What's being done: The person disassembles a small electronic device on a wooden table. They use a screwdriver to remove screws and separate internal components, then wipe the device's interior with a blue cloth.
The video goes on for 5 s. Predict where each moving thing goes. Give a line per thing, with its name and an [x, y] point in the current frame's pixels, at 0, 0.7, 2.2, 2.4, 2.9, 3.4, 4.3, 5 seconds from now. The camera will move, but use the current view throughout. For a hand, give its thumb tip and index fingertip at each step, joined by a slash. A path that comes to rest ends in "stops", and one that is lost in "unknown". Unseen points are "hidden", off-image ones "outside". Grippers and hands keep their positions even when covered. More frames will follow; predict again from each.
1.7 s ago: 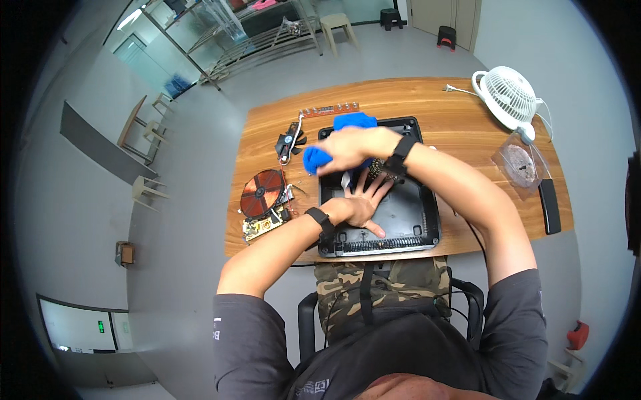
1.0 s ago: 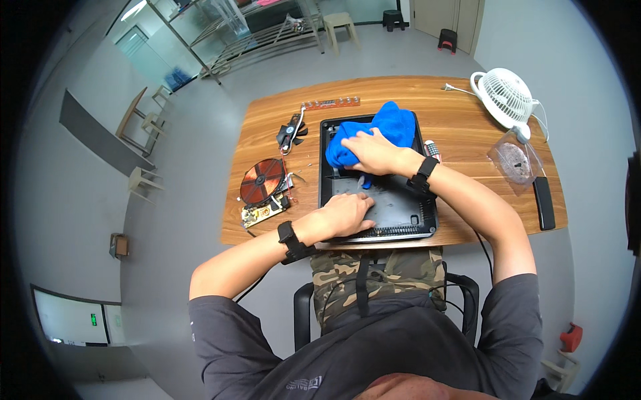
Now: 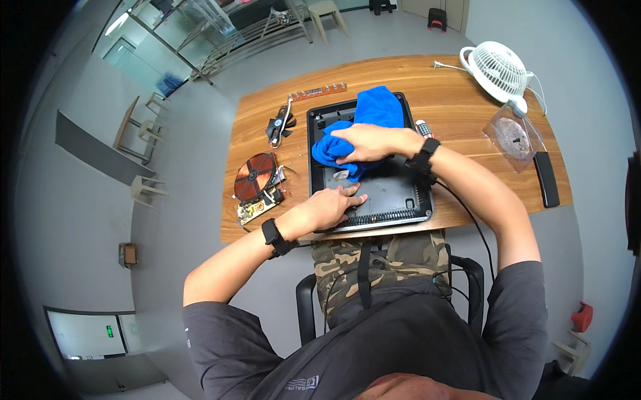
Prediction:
blue cloth: [363, 122] [399, 148] [400, 169] [395, 166] [405, 170] [379, 154] [382, 157] [377, 161]
left hand: [345, 217]/[367, 196] [344, 216]/[369, 197] [347, 216]/[367, 198] [347, 216]/[364, 199] [342, 214]/[369, 198] [345, 215]/[364, 203] [352, 231]/[354, 225] [351, 228]/[351, 226]
right hand: [344, 164]/[337, 143] [415, 192]/[410, 176] [407, 221]/[410, 201] [389, 221]/[373, 197] [411, 218]/[411, 211] [366, 188]/[352, 178] [376, 179]/[373, 171] [354, 200]/[341, 197]

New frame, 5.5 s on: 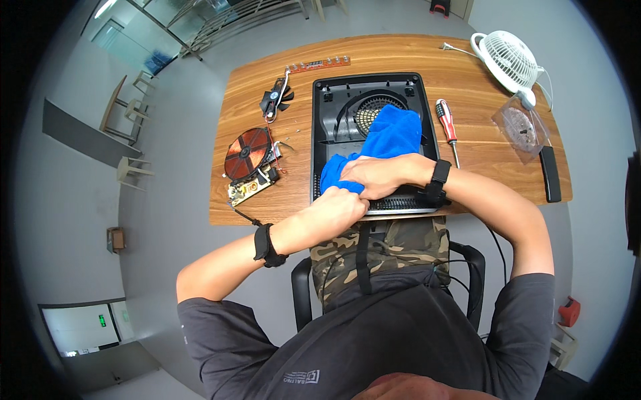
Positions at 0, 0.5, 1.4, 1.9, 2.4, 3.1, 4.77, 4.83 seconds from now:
blue cloth: [379, 145] [382, 142] [373, 146] [375, 148] [372, 148] [354, 158] [386, 166] [396, 154]
left hand: [352, 212]/[354, 209] [350, 212]/[352, 208] [355, 212]/[353, 210] [355, 213]/[355, 209] [354, 215]/[355, 210] [324, 148]/[308, 148] [326, 155]/[310, 166] [328, 155]/[312, 164]
right hand: [359, 199]/[347, 193] [353, 194]/[349, 195] [341, 197]/[335, 190] [341, 196]/[333, 194] [340, 192]/[344, 188] [341, 192]/[328, 173] [380, 169]/[366, 157] [396, 131]/[380, 118]

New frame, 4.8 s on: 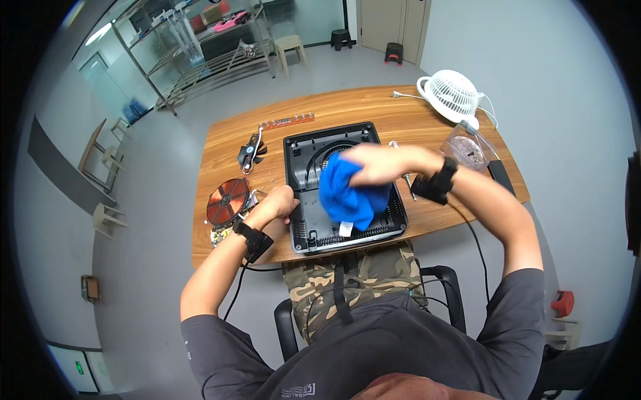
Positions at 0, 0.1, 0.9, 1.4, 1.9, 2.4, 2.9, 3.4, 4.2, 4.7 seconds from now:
blue cloth: [353, 192] [359, 180] [420, 136] [411, 143] [415, 138] stops
left hand: [301, 200]/[287, 210] [302, 200]/[288, 209] [306, 200]/[295, 212] [306, 200]/[298, 211] [306, 199]/[300, 208] [288, 190]/[275, 200] [216, 230]/[209, 233] [220, 239]/[219, 231] [234, 243]/[219, 223] [224, 249]/[209, 229]
right hand: [348, 201]/[336, 193] [358, 167]/[345, 159] [408, 121]/[410, 111] [391, 128]/[395, 111] [369, 158]/[374, 134] [368, 161]/[371, 140] [273, 188]/[257, 153] [236, 216]/[227, 184] [238, 225]/[218, 196] [221, 227]/[200, 189]

